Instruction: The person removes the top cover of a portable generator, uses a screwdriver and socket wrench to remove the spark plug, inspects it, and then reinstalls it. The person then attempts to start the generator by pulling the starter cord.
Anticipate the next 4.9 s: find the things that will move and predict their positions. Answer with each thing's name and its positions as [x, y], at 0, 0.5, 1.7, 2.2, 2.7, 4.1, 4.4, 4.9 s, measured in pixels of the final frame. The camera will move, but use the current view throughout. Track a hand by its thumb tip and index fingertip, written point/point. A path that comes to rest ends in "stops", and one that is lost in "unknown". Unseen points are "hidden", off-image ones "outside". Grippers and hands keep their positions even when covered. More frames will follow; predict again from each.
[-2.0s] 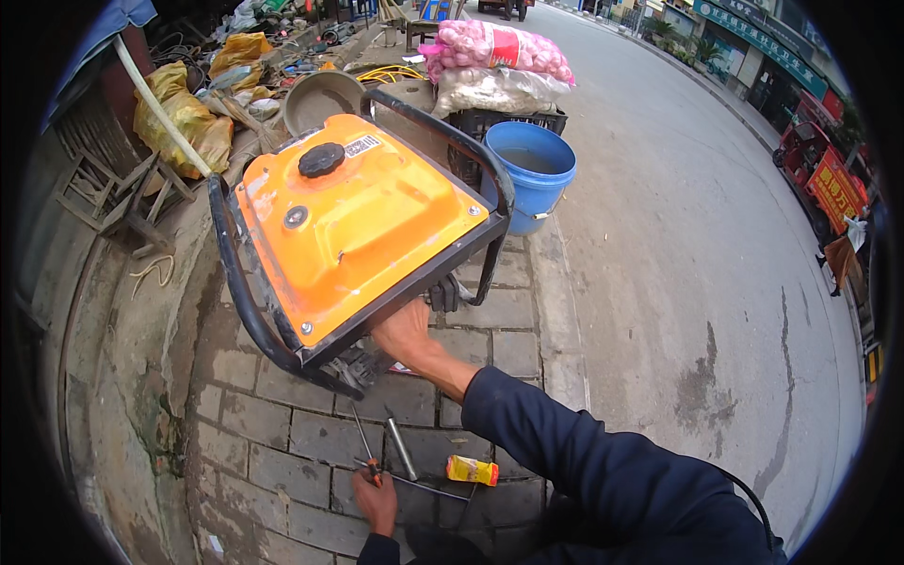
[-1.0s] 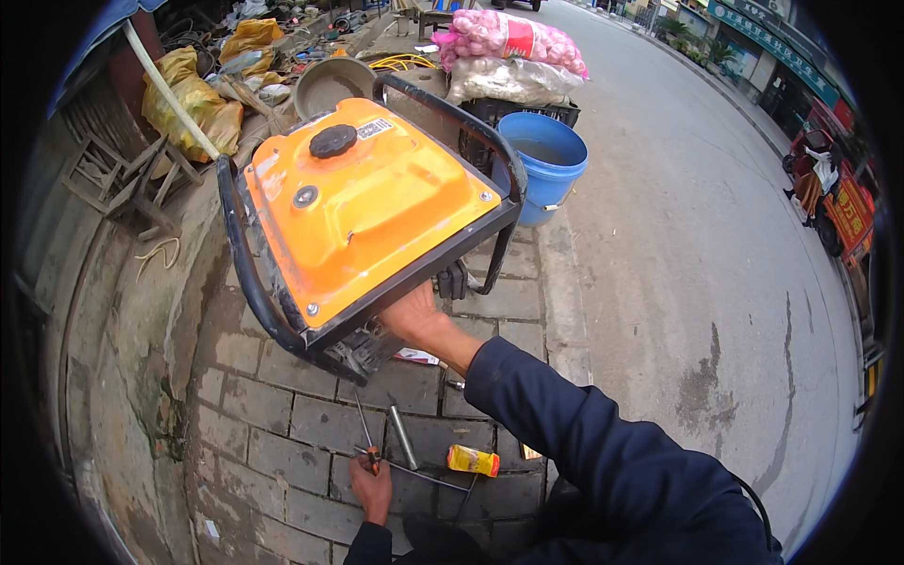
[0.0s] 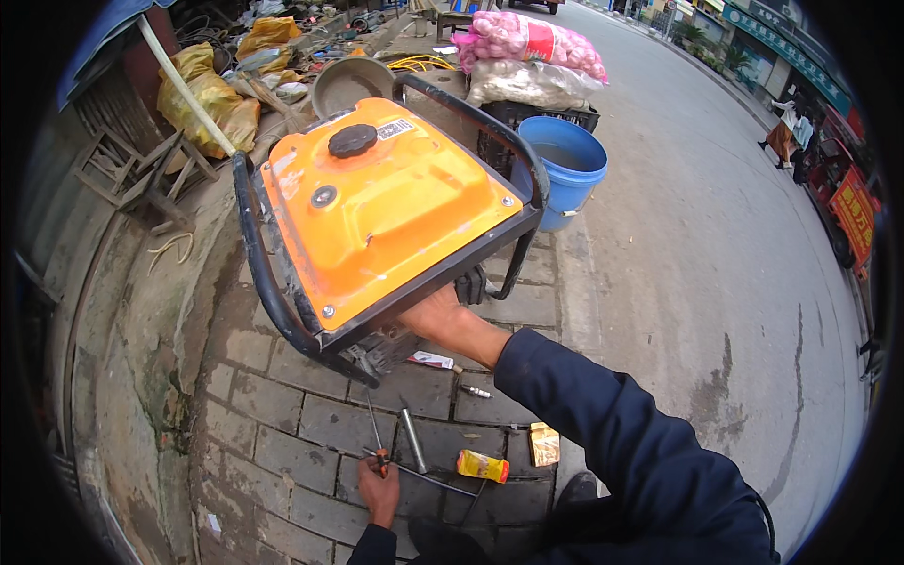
right hand: [384, 292]/[376, 265] [386, 297]/[379, 269] [383, 293]/[377, 265] [384, 291]/[377, 265] [385, 292]/[378, 267] [386, 294]/[380, 268] [387, 294]/[381, 269] [404, 297]/[393, 274]

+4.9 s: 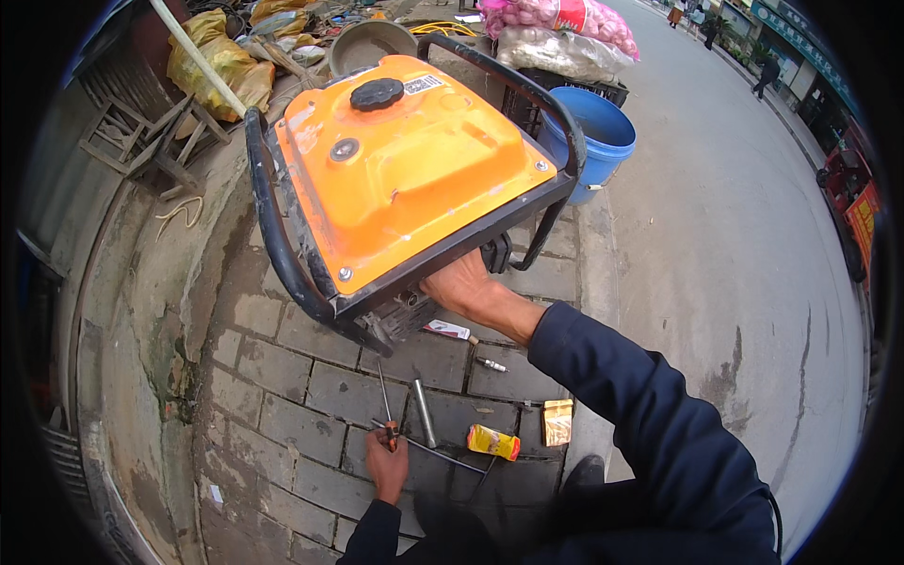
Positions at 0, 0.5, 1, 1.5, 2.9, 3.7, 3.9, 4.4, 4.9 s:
spark plug with blackened metal body: hidden hidden [502, 377] [512, 403] [555, 361] [510, 385] stops
spark plug with shiny silver body: [492, 364] [492, 364] [492, 364] [492, 364] [492, 364] [492, 364] [492, 364] [492, 362] [480, 315]
left hand: [402, 437]/[385, 434] [402, 437]/[386, 433] [428, 422]/[420, 408] [506, 404]/[502, 392] [452, 420]/[452, 412] [459, 427]/[460, 418] [460, 427]/[460, 420] [461, 431]/[461, 424] [440, 437]/[442, 430]
right hand: [424, 263]/[413, 237] [444, 254]/[448, 243] [534, 362]/[537, 377] [522, 408]/[520, 419] [566, 351]/[576, 354] [513, 392]/[519, 385] [513, 394]/[519, 384] [505, 374]/[513, 363] [492, 331]/[493, 319]

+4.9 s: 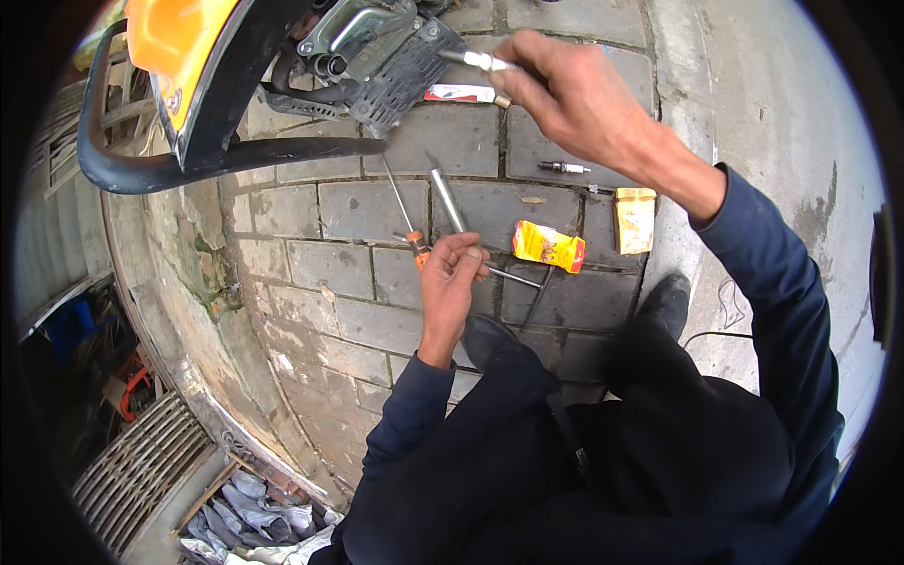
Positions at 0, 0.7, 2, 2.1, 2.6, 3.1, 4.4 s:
spark plug with shiny silver body: [477, 59] [444, 36] [443, 140] [444, 141] [444, 144] [421, 70] hidden
left hand: [474, 248]/[477, 236] [456, 229]/[458, 216] [425, 148]/[442, 136] [424, 149]/[442, 135] [424, 153]/[442, 147] [387, 97]/[421, 85] [380, 189]/[405, 172]
right hand: [508, 83]/[509, 64] [482, 40]/[461, 48] [476, 150]/[462, 160] [475, 151]/[463, 163] [473, 156]/[462, 171] [444, 73]/[448, 62] outside

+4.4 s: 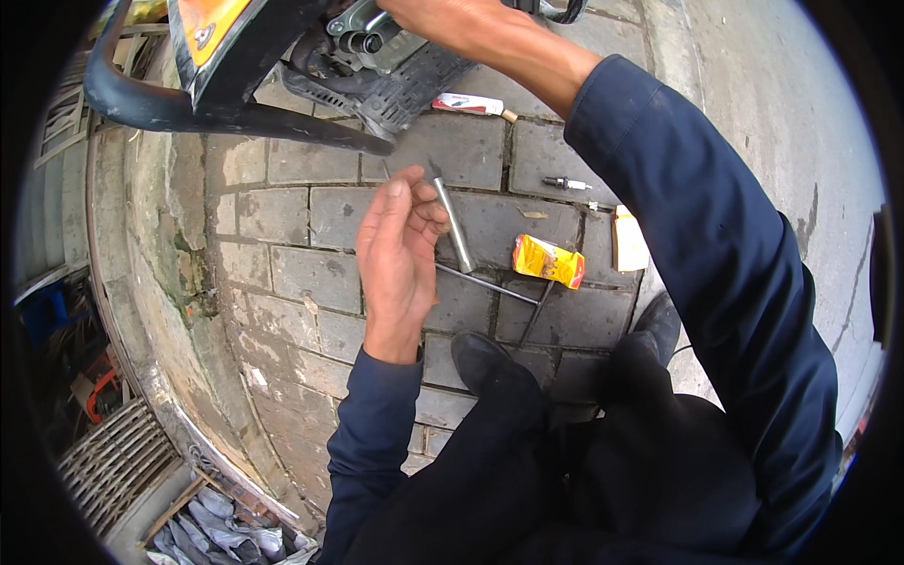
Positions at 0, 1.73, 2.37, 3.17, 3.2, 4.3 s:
left hand: [391, 185]/[417, 171] [422, 180]/[442, 170] [421, 184]/[438, 175] [434, 184]/[450, 175] stops
right hand: outside [399, 9]/outside [403, 7]/outside [368, 3]/outside stops

